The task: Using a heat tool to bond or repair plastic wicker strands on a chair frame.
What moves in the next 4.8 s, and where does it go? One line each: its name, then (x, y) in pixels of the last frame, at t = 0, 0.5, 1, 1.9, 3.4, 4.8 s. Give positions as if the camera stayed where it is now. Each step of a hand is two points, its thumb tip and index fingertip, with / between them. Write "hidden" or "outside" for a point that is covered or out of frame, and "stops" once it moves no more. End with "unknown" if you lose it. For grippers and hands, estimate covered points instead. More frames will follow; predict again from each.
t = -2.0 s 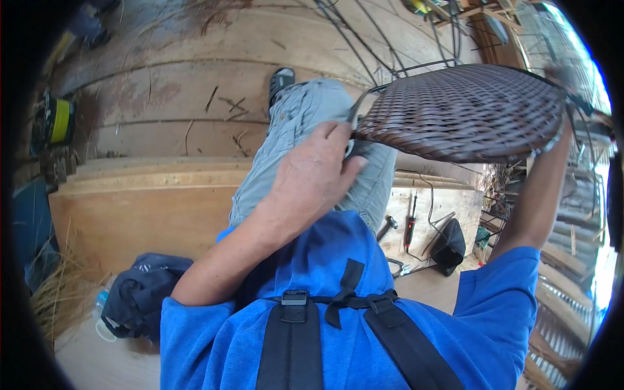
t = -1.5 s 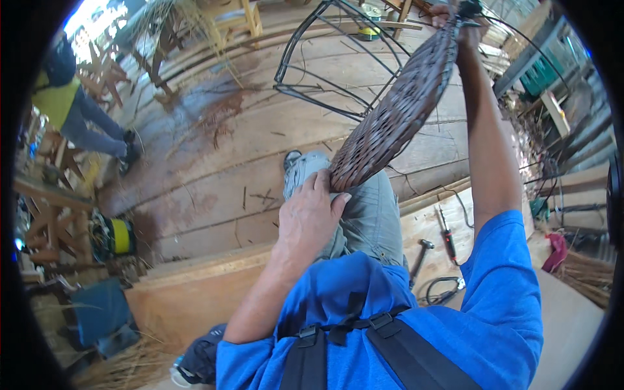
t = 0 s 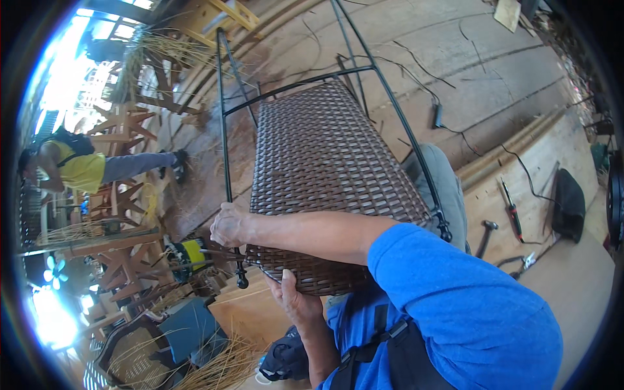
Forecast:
brown wicker chair with black metal frame: (322, 161) (320, 176) (336, 175) (321, 190) (326, 190) (335, 185)
red and black soldering iron: (512, 212) (512, 212) (512, 212) (520, 204) (537, 217) (540, 212)
left hand: (287, 270)/(274, 252) (293, 271)/(293, 258) (295, 265)/(295, 256) (276, 278)/(268, 268) (303, 285)/(302, 263) (373, 285)/(353, 251)
right hand: (232, 208)/(234, 226) (232, 233)/(234, 232) (536, 205)/(539, 198) (526, 225)/(528, 216) (532, 228)/(536, 224) (534, 231)/(537, 229)

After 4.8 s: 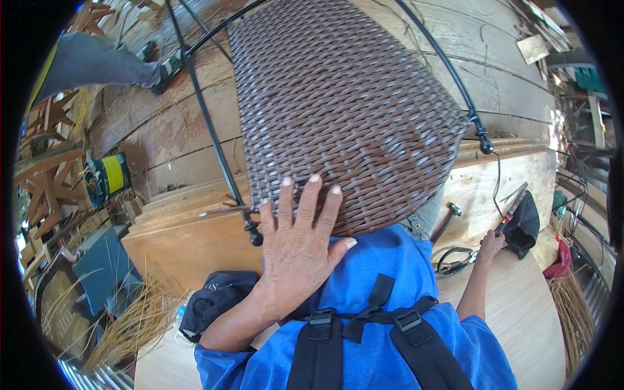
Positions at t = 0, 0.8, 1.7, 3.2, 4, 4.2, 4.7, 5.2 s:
brown wicker chair with black metal frame: (331, 97) (359, 77) (434, 79) hidden (403, 85) (400, 96) (349, 103) (307, 115)
red and black soldering iron: (507, 217) (508, 219) (480, 204) (413, 184) (431, 208) (419, 202) (475, 192) (502, 149)
left hand: (348, 243)/(333, 193) (414, 216)/(415, 155) (432, 168)/(449, 126) unknown
right hand: (490, 230)/(494, 230) (496, 227)/(495, 229) (486, 215)/(478, 201) (446, 207)/(443, 203) (445, 226)/(449, 211) (438, 224)/(438, 211) (461, 199)/(462, 196) (489, 147)/(489, 141)

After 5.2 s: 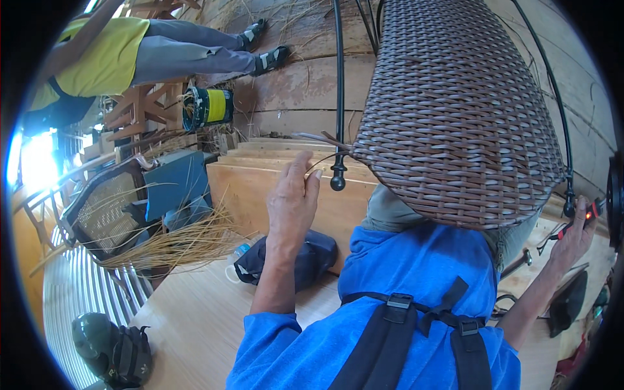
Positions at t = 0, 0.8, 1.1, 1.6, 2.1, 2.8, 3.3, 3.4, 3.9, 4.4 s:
brown wicker chair with black metal frame: (453, 102) (450, 98) (452, 99) (450, 97) (452, 102) (453, 89) (461, 86) (463, 86) (465, 96) (473, 103)
red and black soldering iron: (591, 211) (601, 198) (603, 199) (603, 200) (602, 194) (600, 170) (599, 168) (599, 170) (595, 184) (589, 204)
left hand: (312, 171)/(305, 157) (323, 155)/(318, 154) (363, 195)/(357, 194) (347, 174)/(349, 177) (342, 128)/(349, 122) (339, 127)/(342, 121) (338, 112)/(351, 118) (336, 110)/(350, 116) (338, 143)/(335, 144) (350, 155)/(330, 167)
right hand: (582, 203)/(584, 198) (587, 189)/(590, 191) (588, 187)/(590, 194) (590, 188)/(591, 195) (588, 182)/(590, 188) (583, 159)/(582, 163) (583, 156)/(581, 162) (583, 158)/(581, 163) (580, 172)/(580, 176) (574, 190)/(575, 192)

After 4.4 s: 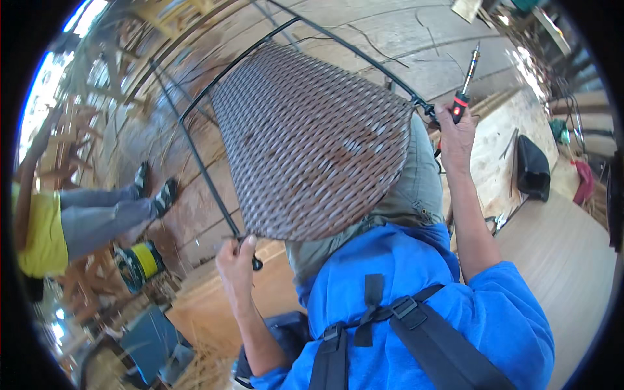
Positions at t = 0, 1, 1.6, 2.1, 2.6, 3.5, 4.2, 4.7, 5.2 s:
brown wicker chair with black metal frame: (302, 132) (315, 124) (315, 123) (313, 125) (287, 141) (362, 86) (361, 85) (362, 83) (351, 78)
red and black soldering iron: (461, 99) (464, 106) (465, 105) (460, 107) (467, 123) (417, 180) (422, 176) (424, 174) (473, 158)
left hand: (250, 238)/(242, 257) (234, 243)/(237, 255) (231, 243)/(235, 254) (231, 244)/(235, 254) (230, 243)/(236, 255) (400, 143)/(399, 113) (399, 141)/(399, 113) (400, 137)/(398, 112) (395, 113)/(389, 96)
right hand: (439, 106)/(442, 107) (438, 113)/(444, 115) (439, 111)/(443, 112) (436, 115)/(442, 116) (444, 130)/(450, 130) (422, 194)/(422, 197) (425, 191)/(427, 195) (427, 195)/(433, 195) (466, 168)/(460, 167)

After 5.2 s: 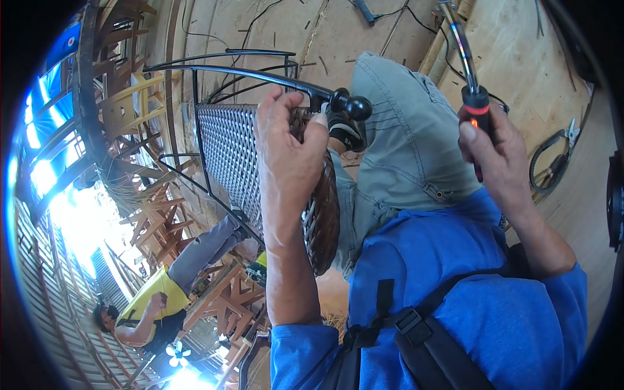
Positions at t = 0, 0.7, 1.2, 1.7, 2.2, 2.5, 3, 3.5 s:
brown wicker chair with black metal frame: (234, 156) (235, 138) (236, 142) (235, 144) (232, 159) (236, 185) (258, 250) (270, 257)
red and black soldering iron: (475, 97) (413, 129) (404, 128) (402, 129) (441, 134) (480, 59) (298, 123) (261, 224)
left hand: (316, 120)/(298, 102) (309, 147)/(298, 113) (311, 146)/(288, 110) (311, 146)/(283, 109) (315, 147)/(279, 112) (318, 187)/(274, 156) (322, 248)/(302, 225) (327, 240)/(292, 234)
right hand: (464, 127)/(461, 118) (430, 142)/(423, 119) (417, 143)/(411, 121) (414, 145)/(407, 121) (453, 150)/(447, 125) (502, 84)/(488, 57) (285, 83)/(252, 102) (246, 215)/(236, 214)

